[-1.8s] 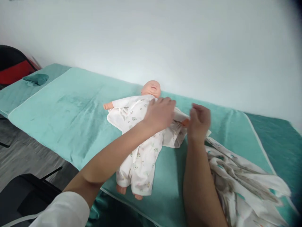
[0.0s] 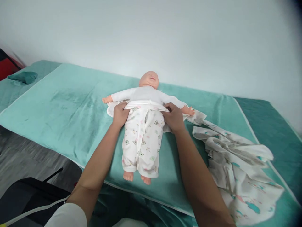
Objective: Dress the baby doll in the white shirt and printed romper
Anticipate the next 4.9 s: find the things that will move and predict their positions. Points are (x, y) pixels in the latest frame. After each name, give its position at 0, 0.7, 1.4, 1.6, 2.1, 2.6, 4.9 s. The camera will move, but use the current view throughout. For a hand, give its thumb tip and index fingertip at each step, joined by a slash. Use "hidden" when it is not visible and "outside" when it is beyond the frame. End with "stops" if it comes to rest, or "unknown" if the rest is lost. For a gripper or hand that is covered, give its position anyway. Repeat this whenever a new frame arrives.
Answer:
white pants with pale floral print: (143, 139) (141, 146) (144, 143) (142, 145) (141, 147) (141, 150) outside
left hand: (130, 107)/(126, 112) (131, 121)/(128, 117) (129, 117)/(128, 116) (133, 124)/(129, 119) (127, 129)/(122, 129) (132, 142)/(124, 139) (83, 123)/(78, 121)
right hand: (161, 111)/(163, 112) (155, 129)/(163, 128) (159, 123)/(159, 122) (153, 131)/(157, 127) (157, 135)/(160, 135) (151, 143)/(159, 146) (212, 155)/(216, 143)

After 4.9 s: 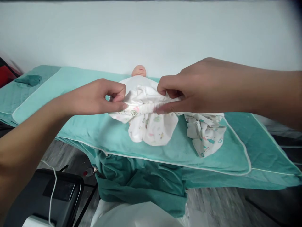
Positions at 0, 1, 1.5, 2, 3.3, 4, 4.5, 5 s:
baby doll: (139, 81) (139, 81) (139, 81) (139, 81) (139, 97) (113, 84) (96, 83) (96, 83)
white pants with pale floral print: (149, 117) (143, 133) (137, 126) (135, 115) (114, 117) (114, 117) (114, 117) (119, 122)
white shirt with pale floral print: (161, 97) (161, 97) (161, 97) (161, 97) (161, 97) (161, 97) (161, 97) (143, 98)
left hand: (108, 88)/(102, 92) (133, 114)/(112, 116) (126, 116)/(119, 114) (121, 96)/(105, 94) unknown
right hand: (167, 84)/(177, 92) (155, 120)/(160, 111) unknown

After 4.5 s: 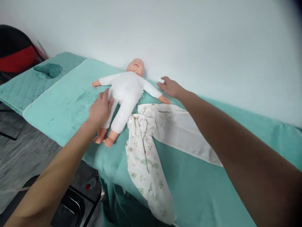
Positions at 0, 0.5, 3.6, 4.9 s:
white pants with pale floral print: (146, 161) (156, 179) hidden hidden
white shirt with pale floral print: (182, 129) (202, 141) outside hidden
white shirt with teal print: outside outside outside (234, 155)
left hand: (114, 101)/(113, 93) (146, 151)/(159, 142) outside/(110, 204) (208, 166)/(201, 144)
right hand: (157, 85)/(161, 81) (170, 146)/(166, 144) outside/(226, 219) (226, 182)/(217, 169)

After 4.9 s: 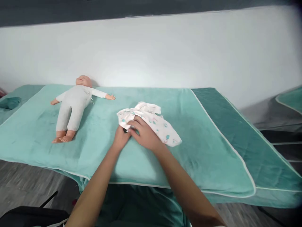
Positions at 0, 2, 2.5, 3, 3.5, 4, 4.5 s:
white shirt with teal print: (139, 115) (141, 123) (142, 124) (141, 129) (142, 128) (130, 133) (105, 128)
white pants with teal print: (163, 131) (245, 120) (186, 141) (188, 141) (202, 141) (199, 146) (199, 146)
left hand: (134, 129)/(129, 118) (129, 127)/(125, 120) (129, 127)/(127, 122) (126, 129)/(126, 126) (131, 118)/(128, 112) (129, 113)/(130, 109) (99, 97)/(102, 93)
right hand: (130, 129)/(125, 125) (278, 116)/(260, 94) (189, 151)/(192, 142) (188, 144)/(193, 139) (203, 149)/(208, 138) (140, 118)/(138, 113) (120, 94)/(115, 94)

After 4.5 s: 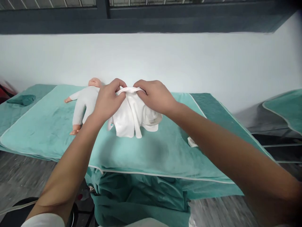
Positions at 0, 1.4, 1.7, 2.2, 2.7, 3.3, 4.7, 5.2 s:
white shirt with teal print: (133, 113) (137, 122) (139, 125) (140, 115) (140, 115) (138, 115) (138, 115) (141, 115)
left hand: (123, 94)/(126, 90) (118, 105)/(119, 100) (134, 116)/(134, 112) (133, 106)/(130, 99) (134, 105)/(131, 101) (135, 116)/(132, 112) (120, 130)/(123, 127) (120, 129)/(123, 127)
right hand: (140, 91)/(134, 92) (156, 109)/(152, 104) (139, 115)/(143, 110) (145, 107)/(148, 97) (144, 106)/(148, 102) (138, 113)/(142, 108) (145, 130)/(144, 132) (176, 115)/(177, 114)

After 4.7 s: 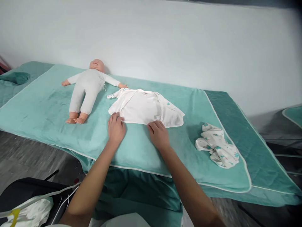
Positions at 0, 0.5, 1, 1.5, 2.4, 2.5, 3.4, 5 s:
left hand: (121, 122)/(124, 120) (121, 122)/(124, 120) (166, 131)/(169, 122) (169, 127)/(169, 127) (169, 123)/(166, 125) (169, 123)/(166, 125) (168, 122)/(168, 125) (108, 101)/(107, 96)
right hand: (148, 125)/(147, 127) (185, 112)/(187, 111) (189, 106)/(190, 106) (190, 98)/(191, 97) (190, 103)/(191, 97) (189, 104)/(189, 99) (162, 98)/(162, 93) (128, 95)/(129, 92)

